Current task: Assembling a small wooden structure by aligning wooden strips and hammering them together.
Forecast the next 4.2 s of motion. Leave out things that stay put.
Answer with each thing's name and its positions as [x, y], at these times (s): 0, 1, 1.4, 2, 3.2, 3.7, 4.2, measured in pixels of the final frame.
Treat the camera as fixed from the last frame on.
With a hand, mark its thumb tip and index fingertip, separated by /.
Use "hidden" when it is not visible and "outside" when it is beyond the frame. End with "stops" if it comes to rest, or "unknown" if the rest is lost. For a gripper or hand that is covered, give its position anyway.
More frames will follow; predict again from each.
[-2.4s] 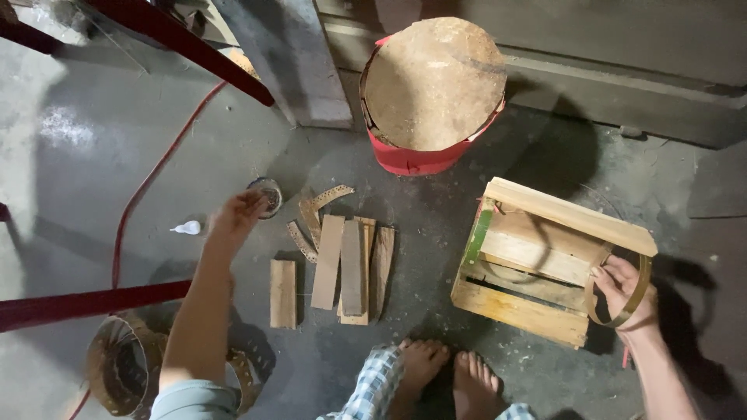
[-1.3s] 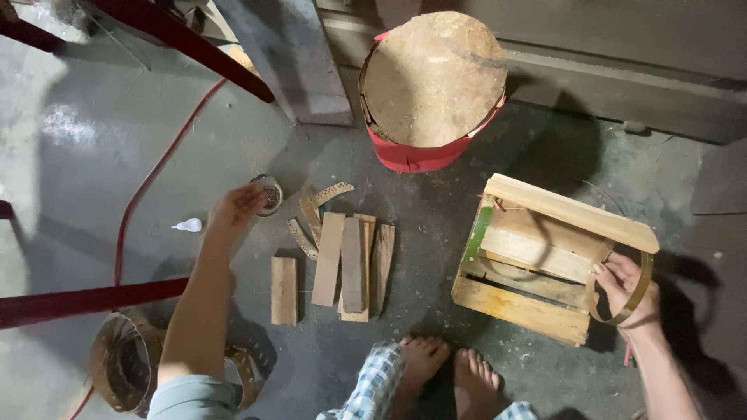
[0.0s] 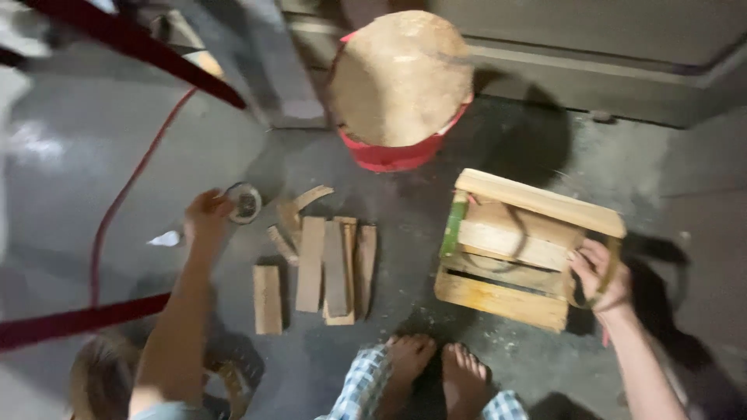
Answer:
wooden slat frame with bamboo rings: [532, 233] [509, 236] [517, 235] [528, 241] [523, 229] [562, 201] [532, 212]
flat light-brown wooden slat: [310, 264] [310, 264] [310, 264] [310, 264] [313, 252] [487, 259] [506, 248]
left hand: [433, 349]/[433, 341] [428, 358]/[432, 342] [347, 218]/[347, 209] [235, 210]/[229, 207] [307, 284]/[294, 252] [471, 280]/[493, 246] [439, 235]/[436, 221]
right hand: [571, 261]/[582, 241] [564, 259]/[569, 242] [562, 256]/[572, 245] [573, 267]/[577, 255] [566, 250]/[572, 239] [592, 231]/[599, 218] [584, 233]/[589, 222]

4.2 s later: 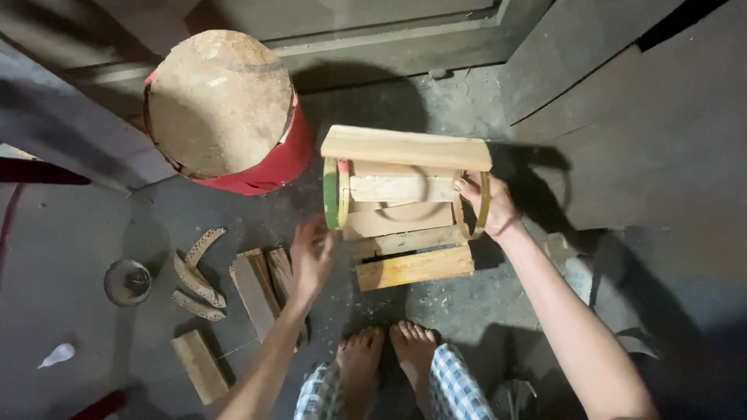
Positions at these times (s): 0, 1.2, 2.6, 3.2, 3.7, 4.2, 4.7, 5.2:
wooden slat frame with bamboo rings: [406, 177] [395, 197] [399, 202] stops
left hand: [331, 231]/[325, 218] [338, 229]/[342, 215] [353, 230]/[346, 217] [351, 229]/[347, 219] [350, 228]/[346, 225] stops
right hand: [453, 181]/[454, 169] [456, 194]/[457, 185] [459, 186]/[460, 182] [454, 192]/[456, 182] [451, 190]/[450, 183] [456, 193]/[456, 186] [467, 192]/[459, 187] [463, 185]/[455, 191]

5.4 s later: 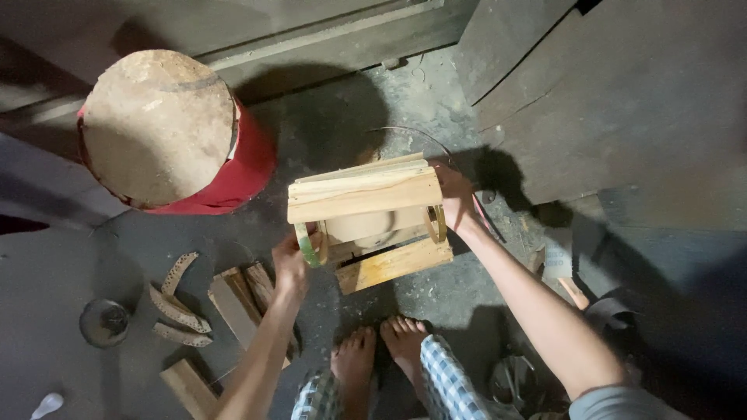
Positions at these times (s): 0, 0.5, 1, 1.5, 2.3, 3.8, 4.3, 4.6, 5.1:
right hand: [421, 187]/[419, 168] [415, 197]/[423, 188] [423, 205]/[431, 209] stops

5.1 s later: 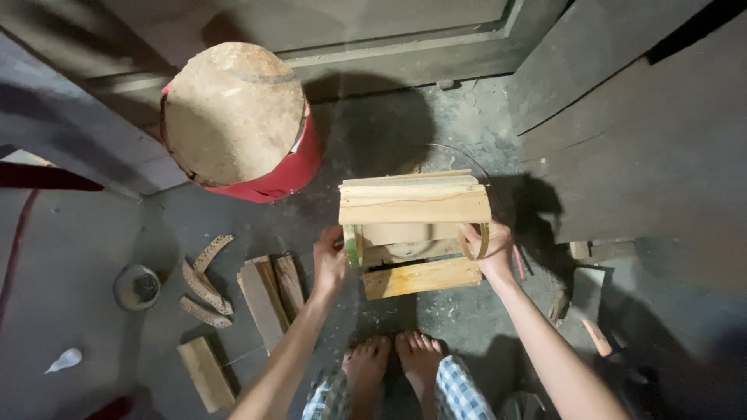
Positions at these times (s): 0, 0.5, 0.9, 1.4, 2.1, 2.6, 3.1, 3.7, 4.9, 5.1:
wooden slat frame with bamboo rings: [414, 213] [416, 213] [424, 212] [431, 214] [418, 213] [412, 213] stops

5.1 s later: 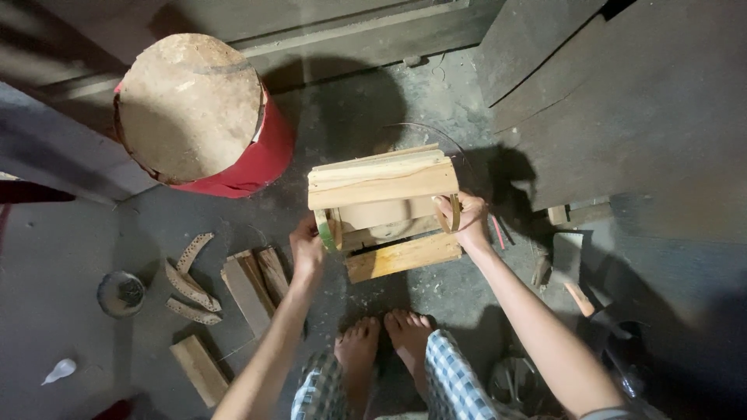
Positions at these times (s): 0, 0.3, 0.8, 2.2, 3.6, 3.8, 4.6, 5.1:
wooden slat frame with bamboo rings: [384, 192] [384, 190] [384, 191] [403, 184] [401, 183] [400, 184] [397, 187] [380, 193]
curved patterned strip: [187, 288] [187, 288] [187, 288] [187, 288] [172, 279] [168, 282] [164, 301] [164, 301]
left hand: [335, 222]/[332, 225] [336, 222]/[333, 223] [336, 224]/[332, 216] [151, 319]/[148, 309] [199, 290]/[167, 284] [176, 290]/[168, 292] [117, 305]/[118, 304] [119, 295]/[113, 298]

